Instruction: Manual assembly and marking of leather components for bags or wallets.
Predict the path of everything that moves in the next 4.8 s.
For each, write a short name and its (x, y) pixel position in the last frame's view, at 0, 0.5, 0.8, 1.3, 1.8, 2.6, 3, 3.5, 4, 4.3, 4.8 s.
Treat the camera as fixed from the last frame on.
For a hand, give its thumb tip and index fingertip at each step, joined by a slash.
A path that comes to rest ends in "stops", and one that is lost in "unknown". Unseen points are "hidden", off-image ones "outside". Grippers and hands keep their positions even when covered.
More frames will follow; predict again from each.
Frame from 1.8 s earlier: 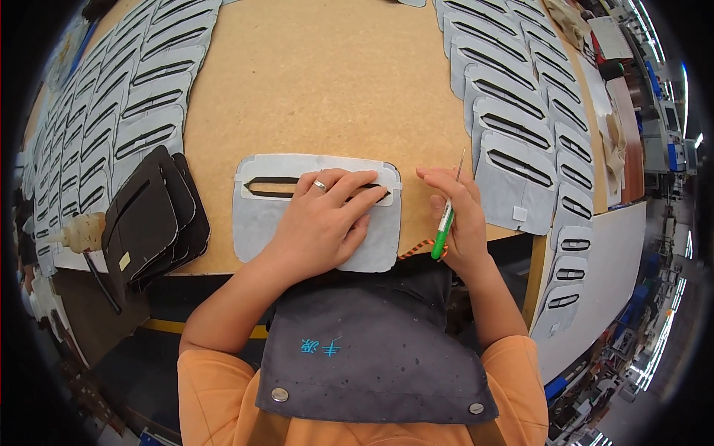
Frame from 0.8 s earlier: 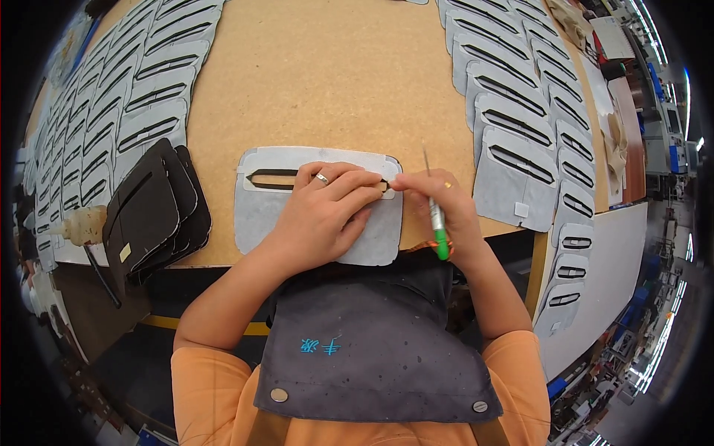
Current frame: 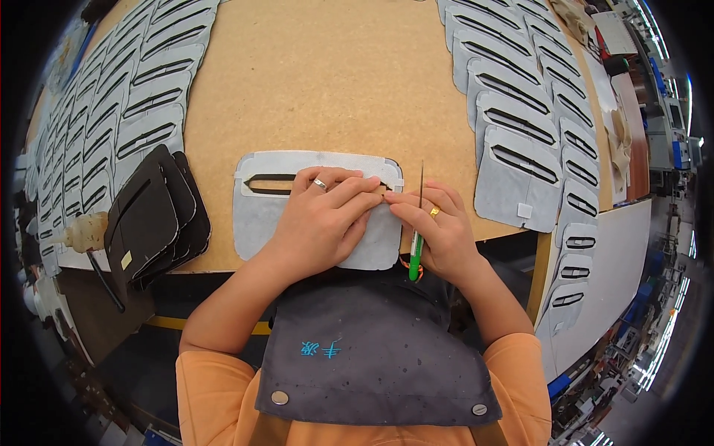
green-handled awl with orange cord: (417, 237) (496, 234) (519, 211) (435, 162) (430, 162) (442, 229) (455, 219) (437, 221) (454, 168) (485, 155) (436, 188)
slotted black leather panel with grey backing: (318, 210) (339, 208) (305, 142) (315, 160) (319, 162) (316, 162) (315, 178) (317, 177) (318, 177) (314, 175) (307, 171)
left hand: (361, 214)/(374, 201) (313, 172)/(306, 151) (277, 163)/(287, 165) (348, 214)/(351, 203) (362, 218)/(372, 206) (366, 210)/(373, 194) (366, 231)/(377, 216) (368, 222)/(384, 199) (369, 225)/(385, 196) (358, 222)/(379, 195) (345, 226)/(356, 215)
right hand: (408, 222)/(397, 205) (472, 212)/(474, 184) (492, 197)/(485, 181) (410, 165)/(402, 175) (402, 171)/(401, 180) (413, 222)/(415, 215) (423, 213)/(425, 207) (405, 213)/(409, 205) (420, 173)/(418, 177) (462, 152)/(453, 157) (404, 190)/(395, 192)

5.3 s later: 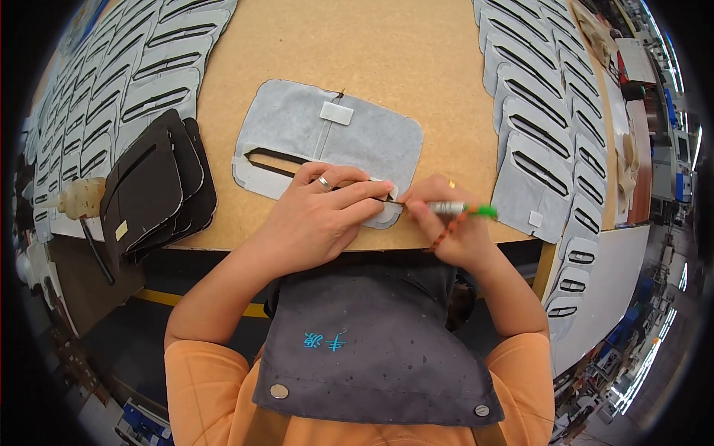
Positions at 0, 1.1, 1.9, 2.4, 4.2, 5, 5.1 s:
green-handled awl with orange cord: (446, 207) (422, 224) (433, 256) (482, 149) (473, 164) (468, 157) (467, 157)
slotted black leather panel with grey backing: (328, 152) (328, 152) (355, 168) (354, 147) (139, 190) stops
left hand: (353, 220)/(377, 210) (354, 216)/(383, 194) (295, 211)/(303, 172) (263, 107)/(270, 91) (145, 146)/(128, 126) outside outside
right hand: (407, 209)/(409, 207) (396, 223)/(408, 192) (406, 243)/(412, 238) (459, 124)/(449, 136) (453, 142)/(449, 117) (451, 139)/(455, 121) (452, 139)/(456, 121)

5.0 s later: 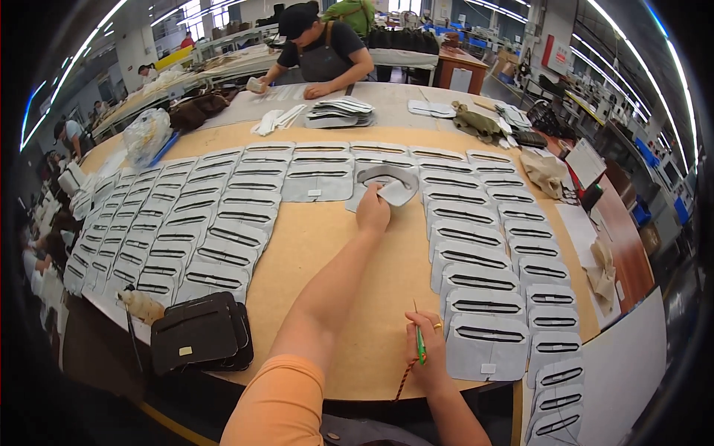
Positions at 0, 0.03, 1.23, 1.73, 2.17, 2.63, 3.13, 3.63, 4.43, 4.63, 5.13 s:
green-handled awl with orange cord: (419, 337) (419, 336) (430, 335) (414, 341) (407, 333) (402, 396) (411, 382) (422, 377) (397, 392) (393, 391) (425, 359)
slotted black leather panel with grey backing: (385, 187) (380, 189) (322, 352) (323, 360) stops
left hand: (383, 197)/(381, 189) (375, 190)/(374, 184) (352, 371)/(351, 366) (354, 376)/(364, 364) (354, 377)/(366, 366) (358, 372)/(365, 366) (356, 369)/(365, 361) (352, 372)/(366, 361) stops
right hand: (407, 327)/(406, 315) (408, 327)/(407, 315) (413, 331)/(405, 333) (394, 341)/(389, 349) (390, 337)/(387, 345) (388, 388)/(387, 383) (392, 377)/(392, 373) (398, 373)/(399, 367) (381, 380)/(382, 373) (378, 379)/(379, 373) (402, 355)/(399, 358)

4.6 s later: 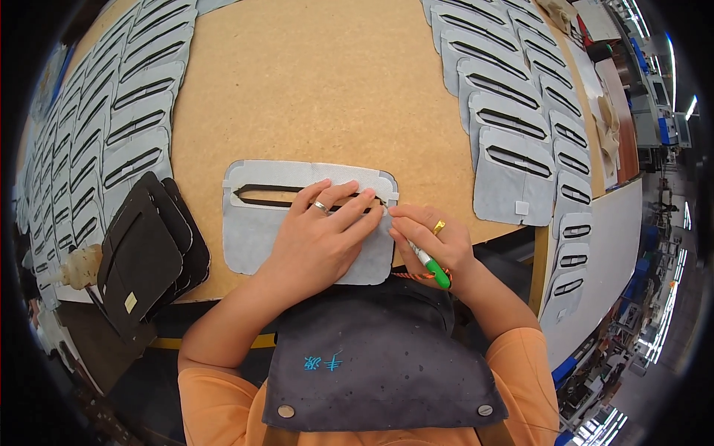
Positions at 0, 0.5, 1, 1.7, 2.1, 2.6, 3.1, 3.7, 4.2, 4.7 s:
green-handled awl with orange cord: (417, 251) (452, 198) (449, 202) (448, 222) (492, 229) (454, 185) (445, 176) (474, 245) (448, 250) (439, 247)
slotted black leather panel with grey backing: (309, 222) (309, 222) (309, 222) (306, 217) (315, 150) (330, 173) stops
left hand: (356, 235)/(376, 210) (351, 234)/(374, 206) (347, 221)/(364, 182) (310, 174)/(301, 151) (270, 167)/(281, 166) (363, 234)/(368, 224) (371, 227)/(384, 218) (371, 227)/(378, 216) (366, 240)/(381, 224) (366, 235)/(391, 213)
right hand: (391, 233)/(395, 224) (421, 193)/(414, 196) (418, 197)/(416, 197) (434, 209)/(432, 195) (470, 210)/(476, 180) (427, 186)/(418, 194) (421, 181)/(416, 190) (434, 239)/(437, 232) (419, 236)/(425, 234) (412, 233)/(416, 228)

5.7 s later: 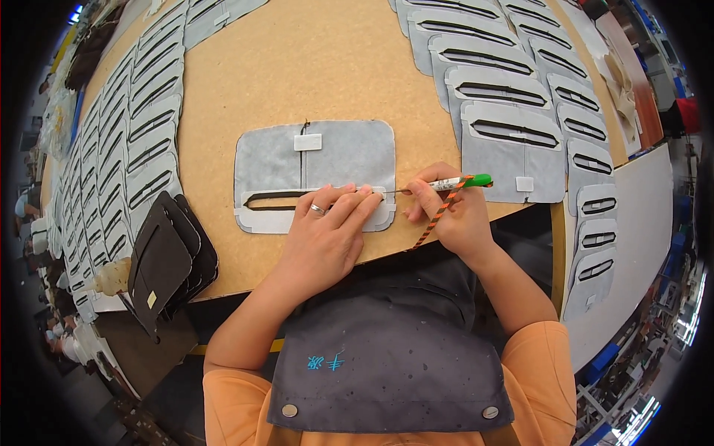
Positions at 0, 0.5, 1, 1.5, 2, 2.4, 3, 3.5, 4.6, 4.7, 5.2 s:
green-handled awl with orange cord: (444, 185) (399, 232) (452, 208) (434, 170) (431, 243) (416, 222) (429, 210) (413, 228) (420, 125) (429, 123) (435, 114)
left hand: (354, 232)/(374, 197) (355, 219)/(360, 173) (359, 218)/(370, 203) (358, 226)/(375, 211) (354, 224)/(369, 210) (352, 222)/(372, 199) (350, 227)/(375, 205) (351, 233)/(362, 211) (225, 160)/(233, 171) (230, 158)/(236, 170) (233, 155)/(237, 169)
right hand: (410, 186)/(412, 192) (393, 225)/(392, 211) (414, 203)/(409, 185) (403, 183)/(406, 184) (417, 239)/(411, 232) (400, 218)/(391, 199) (405, 210)/(400, 192) (388, 243)/(392, 214) (385, 118)/(389, 115) (391, 117)/(395, 114) (400, 108)/(406, 105)

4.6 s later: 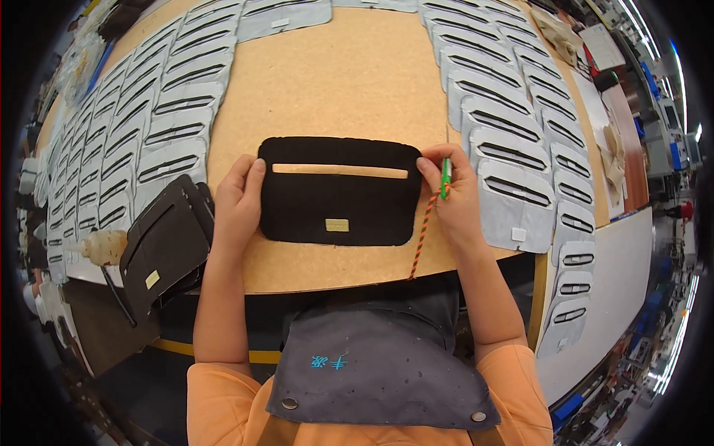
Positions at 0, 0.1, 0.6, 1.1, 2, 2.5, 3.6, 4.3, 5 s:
green-handled awl with orange cord: (446, 173) (454, 173) (460, 166) (486, 177) (438, 184) (421, 265) (416, 254) (451, 241) (428, 181)
slotted black leather panel with grey backing: (339, 192) (346, 191) (348, 186) (266, 229) (320, 217) (320, 216) (320, 216) (322, 229) (315, 216)
left hand: (261, 161)/(264, 174) (266, 161)/(268, 173) (273, 158)/(270, 173) (312, 198)/(297, 204) (362, 235)/(378, 223) (359, 236)/(375, 223) (357, 239)/(374, 222) (381, 283)/(376, 258) (226, 213)/(227, 218)
right hand: (419, 161)/(422, 159) (424, 161)/(427, 159) (433, 155)/(438, 154) (469, 160)/(465, 136) (416, 184)/(409, 197) (398, 256)/(404, 246) (397, 241)/(396, 225) (435, 233)/(439, 219) (399, 168)/(394, 166)

